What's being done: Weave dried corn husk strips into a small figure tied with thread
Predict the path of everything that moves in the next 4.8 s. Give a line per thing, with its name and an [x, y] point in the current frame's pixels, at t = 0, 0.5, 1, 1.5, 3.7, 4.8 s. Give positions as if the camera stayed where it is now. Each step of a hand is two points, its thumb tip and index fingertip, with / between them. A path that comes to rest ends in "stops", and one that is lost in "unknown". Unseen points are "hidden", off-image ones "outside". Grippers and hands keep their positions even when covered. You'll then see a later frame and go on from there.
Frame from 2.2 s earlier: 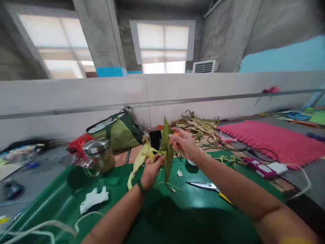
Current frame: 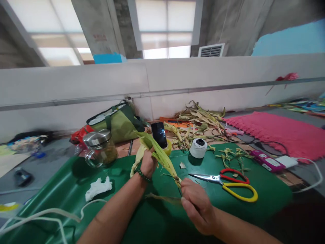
green corn husk bunch: [160, 156] [163, 147] [165, 152] [170, 149] hidden [153, 159]
left hand: [161, 143]/[158, 148] [159, 142]/[157, 146] [160, 142]/[157, 147] [171, 151]/[167, 156] unknown
right hand: [182, 196]/[189, 211] [175, 166]/[175, 169] [176, 168]/[177, 167] [187, 157]/[183, 150] [203, 141]/[198, 146] unknown

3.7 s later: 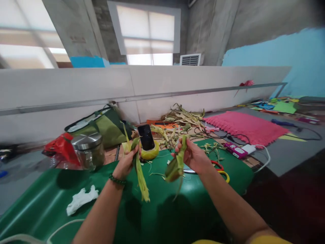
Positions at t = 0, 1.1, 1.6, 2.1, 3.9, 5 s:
green corn husk bunch: hidden [145, 160] [149, 159] [154, 148] [152, 145] [149, 141]

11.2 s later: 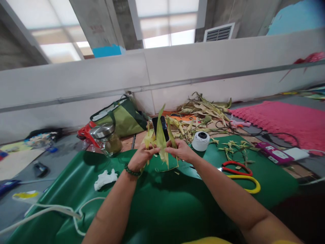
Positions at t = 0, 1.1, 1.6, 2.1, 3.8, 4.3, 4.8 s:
green corn husk bunch: [161, 138] [155, 148] [163, 139] [163, 139] [146, 140] [161, 146] [157, 145]
left hand: [163, 150]/[157, 151] [147, 135]/[143, 139] [167, 151]/[161, 154] [165, 152]/[158, 155] [153, 146]/[151, 151] [170, 154]/[168, 154] [170, 154]/[165, 155]
right hand: [165, 149]/[169, 151] [163, 157]/[172, 159] [166, 150]/[171, 152] [164, 150]/[172, 154] [225, 133]/[235, 136] [170, 152]/[174, 155] [161, 149]/[169, 157]

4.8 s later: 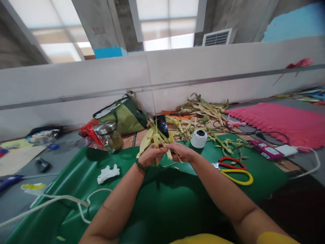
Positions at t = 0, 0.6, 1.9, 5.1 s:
green corn husk bunch: [158, 141] [154, 140] [153, 139] [231, 174]
red and yellow handled scissors: [226, 169] [226, 169] [226, 169] outside
left hand: [170, 149]/[166, 151] [163, 145]/[160, 147] [164, 138]/[159, 144] [252, 189]/[239, 196]
right hand: [162, 145]/[169, 153] [165, 147]/[169, 156] [165, 149]/[170, 155] outside/[272, 238]

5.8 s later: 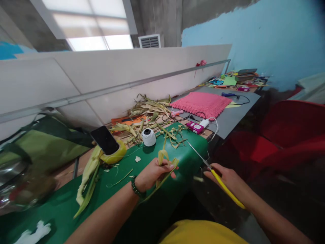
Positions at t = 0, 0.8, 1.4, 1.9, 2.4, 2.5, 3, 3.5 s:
green corn husk bunch: [165, 164] [126, 173] [104, 168] [100, 174] [102, 176] [104, 177] [100, 168] [127, 169]
red and yellow handled scissors: [213, 173] [184, 152] stops
left hand: [176, 165]/[172, 173] [132, 166]/[133, 166] [102, 159]/[109, 155] [93, 158]/[103, 164] [96, 158]/[101, 166] [97, 157]/[103, 166] [108, 158]/[110, 170] [132, 181]/[128, 190]
right hand: [203, 172]/[208, 175] [140, 162]/[138, 166] [115, 167]/[121, 165] [111, 177]/[116, 176] [110, 191]/[119, 181] [111, 190]/[123, 181] [110, 189]/[126, 180] [120, 172]/[125, 171]

